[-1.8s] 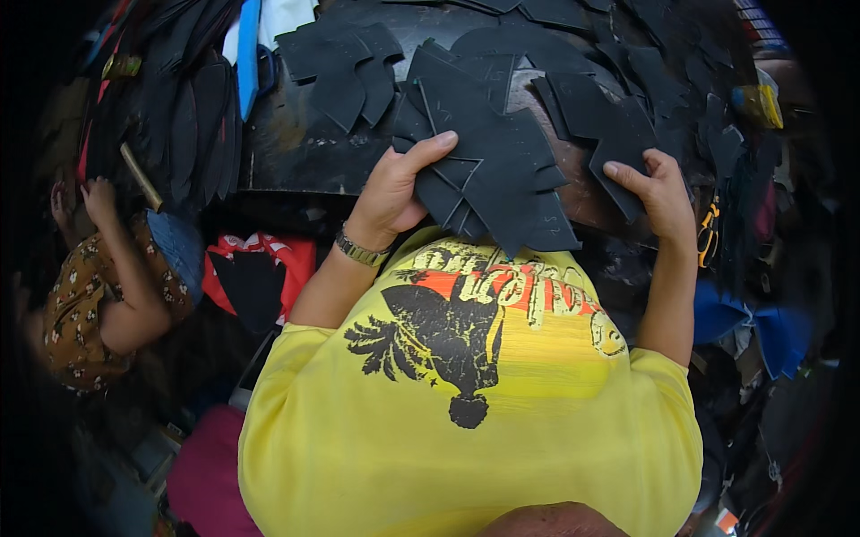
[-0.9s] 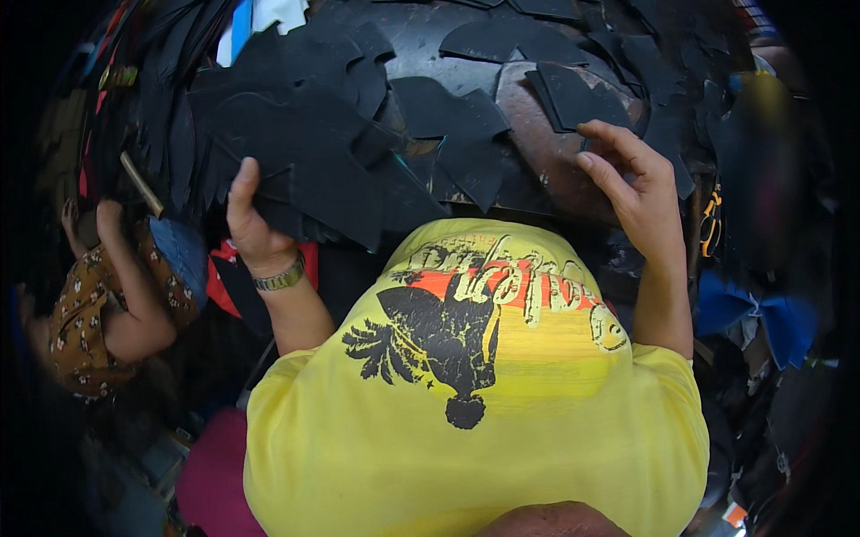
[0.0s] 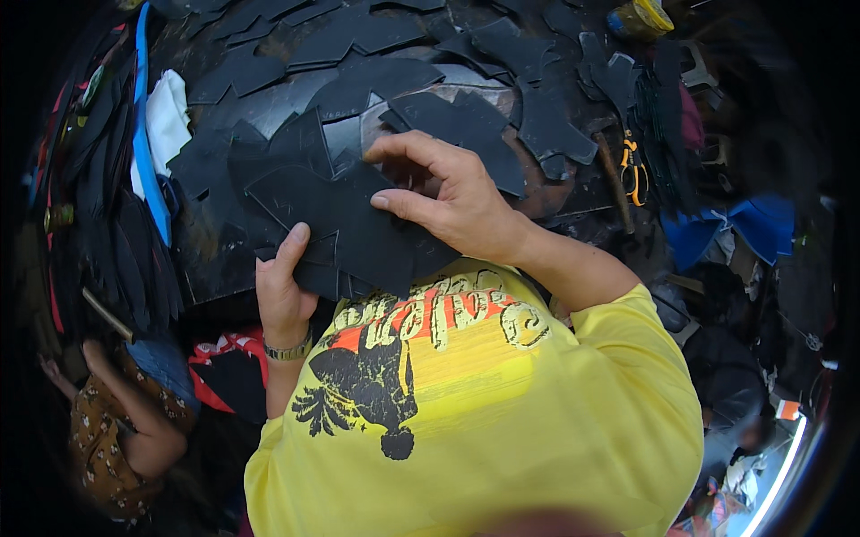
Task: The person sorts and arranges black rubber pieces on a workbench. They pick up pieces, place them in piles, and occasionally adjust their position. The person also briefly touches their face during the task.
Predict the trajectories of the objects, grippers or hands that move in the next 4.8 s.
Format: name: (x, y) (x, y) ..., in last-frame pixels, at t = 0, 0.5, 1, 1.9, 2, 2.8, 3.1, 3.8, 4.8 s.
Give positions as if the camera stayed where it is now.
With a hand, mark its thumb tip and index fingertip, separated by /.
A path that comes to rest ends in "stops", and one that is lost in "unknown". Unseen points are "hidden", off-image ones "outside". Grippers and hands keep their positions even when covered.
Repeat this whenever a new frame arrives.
stack of black rubber pieces: (329, 222) (362, 220) (379, 225) (396, 222) (394, 221) (382, 236) (338, 211) (279, 215) (338, 250)
black winged rubber piece: (352, 208) (471, 127) (612, 112) (595, 95) stops
black winged rubber piece: hidden (353, 202) (372, 208) (400, 195) (396, 193) (354, 171) (343, 102) (236, 73) (232, 82)
left hand: (296, 230)/(296, 196) (318, 222)/(329, 195) (314, 232)/(349, 213) (360, 224)/(379, 198) (361, 222)/(381, 196) (354, 241)/(370, 202) (300, 229)/(313, 194) (222, 238)/(243, 202) (234, 235)/(296, 195)
right hand: (377, 202)/(368, 160) (513, 131)/(521, 77) (627, 115)/(630, 95) (451, 196)/(434, 148) (454, 219)/(434, 156) (393, 232)/(342, 224) (308, 52)/(254, 1) (250, 63)/(216, 27) (321, 200)/(274, 186)

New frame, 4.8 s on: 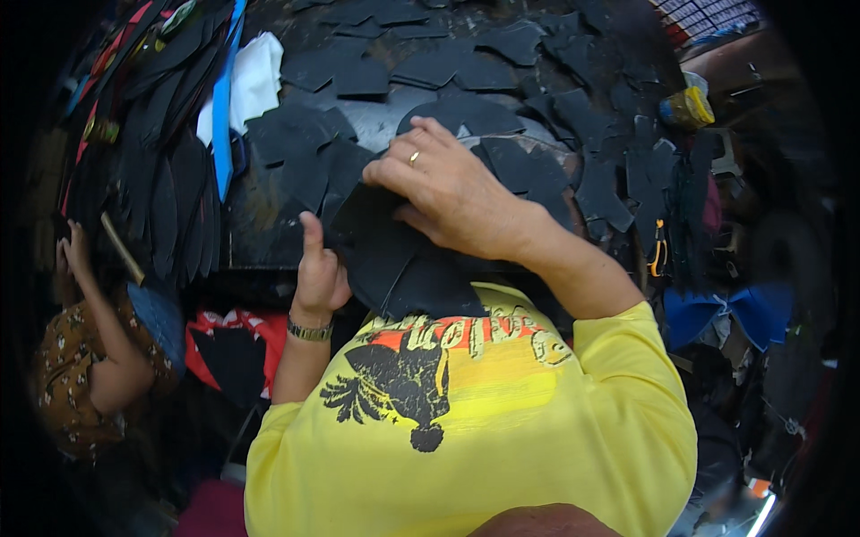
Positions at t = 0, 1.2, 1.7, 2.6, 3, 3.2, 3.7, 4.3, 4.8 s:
stack of black rubber pieces: (396, 255) (319, 212) (311, 229) (325, 248) (330, 250) (337, 240) (346, 248) (371, 279) (362, 275)
black winged rubber piece: (376, 208) (527, 139) (602, 136) (635, 143) (587, 181) (445, 196) (416, 207) hidden hidden
left hand: (298, 212)/(371, 194) (266, 216)/(298, 196) (242, 231)/(271, 202) (245, 268)/(288, 201) (250, 248)/(316, 186) (265, 225)/(307, 193) (256, 217)/(323, 188) (306, 220)/(348, 193) (307, 217)/(358, 195)
right hand: (402, 205)/(370, 177) (559, 154)/(561, 110) (632, 130)/(641, 103) (654, 156)/(652, 132) (610, 164)/(606, 125) (479, 201)/(480, 155) (422, 205)/(395, 161) (374, 231)/(346, 214) (385, 264)/(372, 243)

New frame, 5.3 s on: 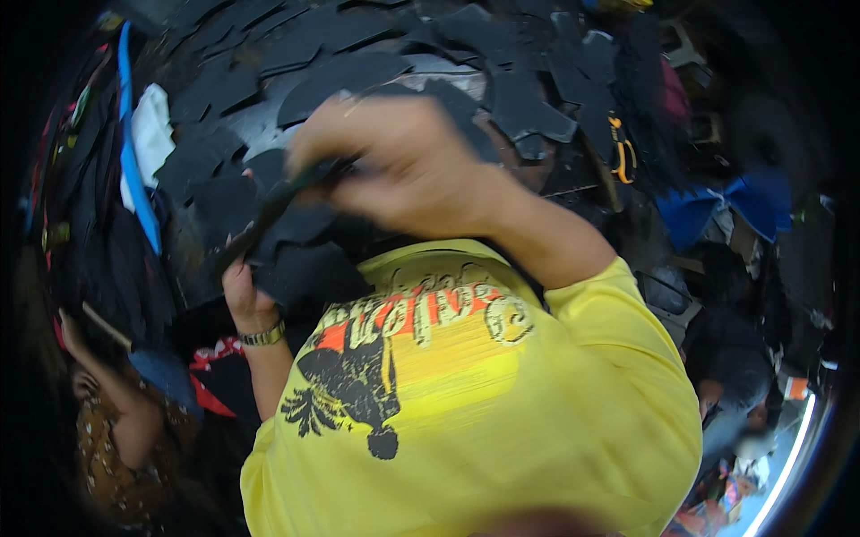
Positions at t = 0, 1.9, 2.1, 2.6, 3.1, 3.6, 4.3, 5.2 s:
stack of black rubber pieces: (296, 262) (295, 234) (305, 237) (348, 252) (352, 252) (357, 258) (245, 239) (244, 138)
black curved rubber piece: (282, 201) hidden hidden (405, 155) (399, 175) (409, 194) (258, 137) (343, 73)
green-backed black rubber piece: hidden (646, 91) (650, 123) (490, 236) (475, 253) (474, 253) (502, 219) (478, 242)
left hand: (241, 236)/(256, 215) (234, 189)/(275, 135) (269, 202)/(291, 152) (355, 192)/(363, 162) (353, 194)/(359, 163) (361, 206)/(368, 170) (206, 168)/(230, 147) (264, 62)/(272, 62)
right hand: (323, 192)/(303, 172) (605, 12)/outside (624, 87)/(594, 54) (485, 168)/(480, 131) (494, 202)/(479, 163) (489, 199)/(495, 155) (480, 151)/(467, 139) (463, 186)/(451, 163)

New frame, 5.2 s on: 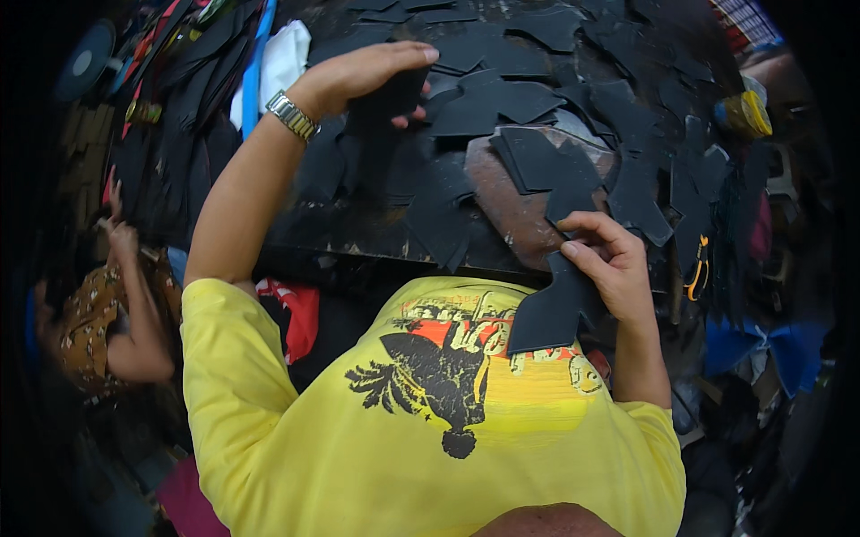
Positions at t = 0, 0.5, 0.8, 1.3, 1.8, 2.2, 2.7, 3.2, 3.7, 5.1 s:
stack of black rubber pieces: (383, 114) (374, 142) (408, 161) (413, 144) (414, 156) (474, 183) (472, 184) (460, 174) (441, 149) (440, 153)
green-backed black rubber piece: (558, 302) (556, 306) (518, 290) (481, 271) (482, 248) (505, 201) (502, 202) (479, 194) (466, 161) (470, 160)
left hand: (433, 55)/(432, 55) (339, 66)/(404, 63) (379, 73)/(443, 73) (363, 161)/(440, 133) (392, 153)/(436, 153) (445, 186)/(462, 179) (442, 191)/(457, 179) (403, 182)/(424, 165) (385, 156)/(407, 144) (384, 157)/(405, 147)
right hand: (565, 249)/(563, 224) (555, 236)/(547, 208) (498, 217)/(485, 198) (471, 201)/(450, 204) (529, 250)/(530, 178) (561, 188)/(564, 136) (553, 201)/(558, 143) (546, 212)/(548, 154) (766, 296)/(731, 91) unknown

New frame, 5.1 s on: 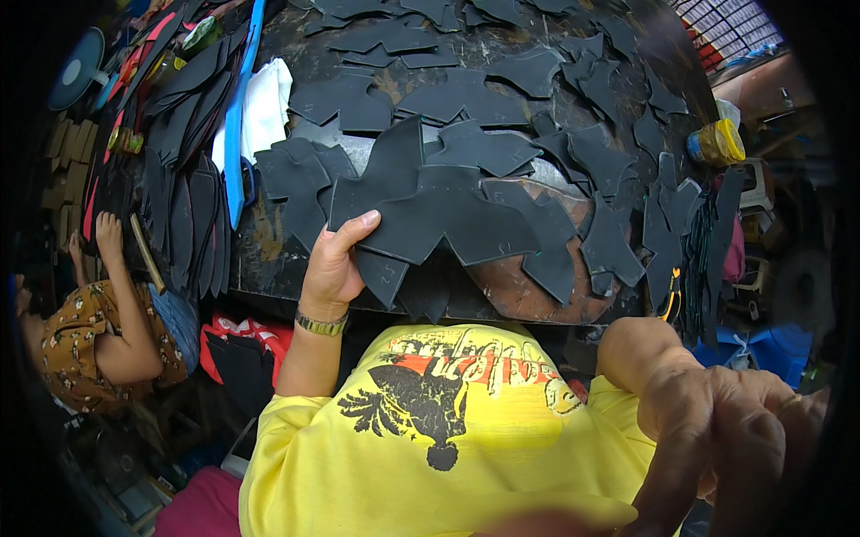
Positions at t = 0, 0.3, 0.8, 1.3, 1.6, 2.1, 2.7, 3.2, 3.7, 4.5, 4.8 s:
stack of black rubber pieces: (417, 208) (420, 211) (424, 216) (426, 218) (427, 223) (428, 225) (448, 237) (493, 294) (524, 276) (524, 270) (514, 267)
green-backed black rubber piece: (446, 215) (448, 215) (452, 224) (457, 226) (457, 226) (457, 229) (472, 263) (509, 300) hidden hidden hidden
black winged rubber piece: (293, 184) (293, 184) (293, 184) (293, 184) (293, 184) (293, 184) (293, 184) (293, 184) (293, 184) (311, 213) (316, 218)
left hand: (362, 212)/(383, 202) (363, 215)/(384, 205) (372, 221)/(389, 198) (370, 224)/(392, 207) (369, 225)/(393, 210) (368, 229)/(391, 213) (424, 250)/(444, 225) (465, 299)/(488, 285) (407, 280)/(430, 234) (296, 212)/(306, 168) (301, 207)/(304, 176)

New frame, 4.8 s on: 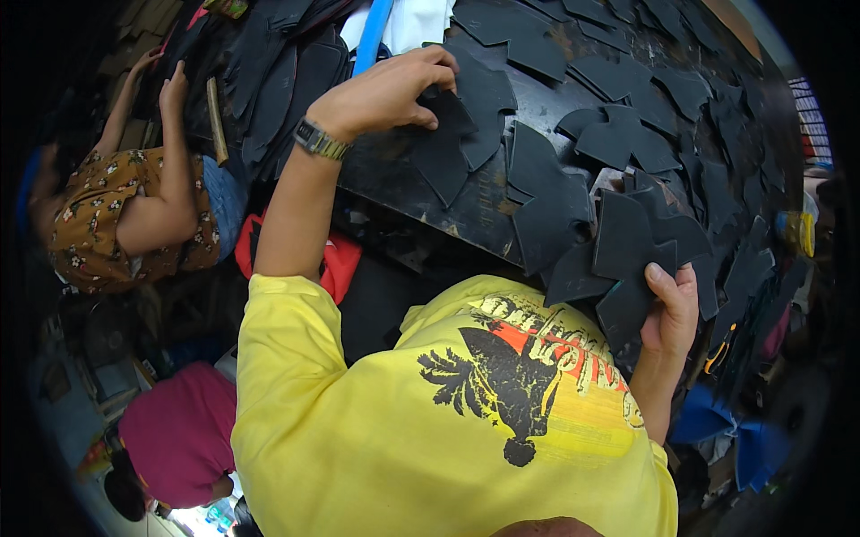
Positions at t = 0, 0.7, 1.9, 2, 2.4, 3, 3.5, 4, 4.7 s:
stack of black rubber pieces: (628, 262) (619, 260) (608, 262) (605, 259) (598, 260) (592, 260) (586, 271) stops
black winged rubber piece: (441, 137) (432, 161) (420, 179) (418, 178) (405, 172) (407, 169) (404, 192) (385, 243) (428, 169)
black winged rubber piece: (481, 107) (476, 160) (461, 163) (447, 163) stops
left hand: (428, 119)/(446, 89) (421, 152)/(433, 119) (408, 165)/(410, 136) (403, 158)/(405, 134) (382, 151)/(398, 129) (366, 136)/(392, 113) (377, 187)/(396, 162) (352, 216)/(369, 202) (404, 163)/(417, 126)
right hand: (649, 270)/(657, 230) (639, 272)/(649, 231) (629, 268)/(639, 230) (628, 267)/(636, 230) (625, 269)/(631, 233) (619, 270)/(627, 235) (615, 275)/(620, 238) stops

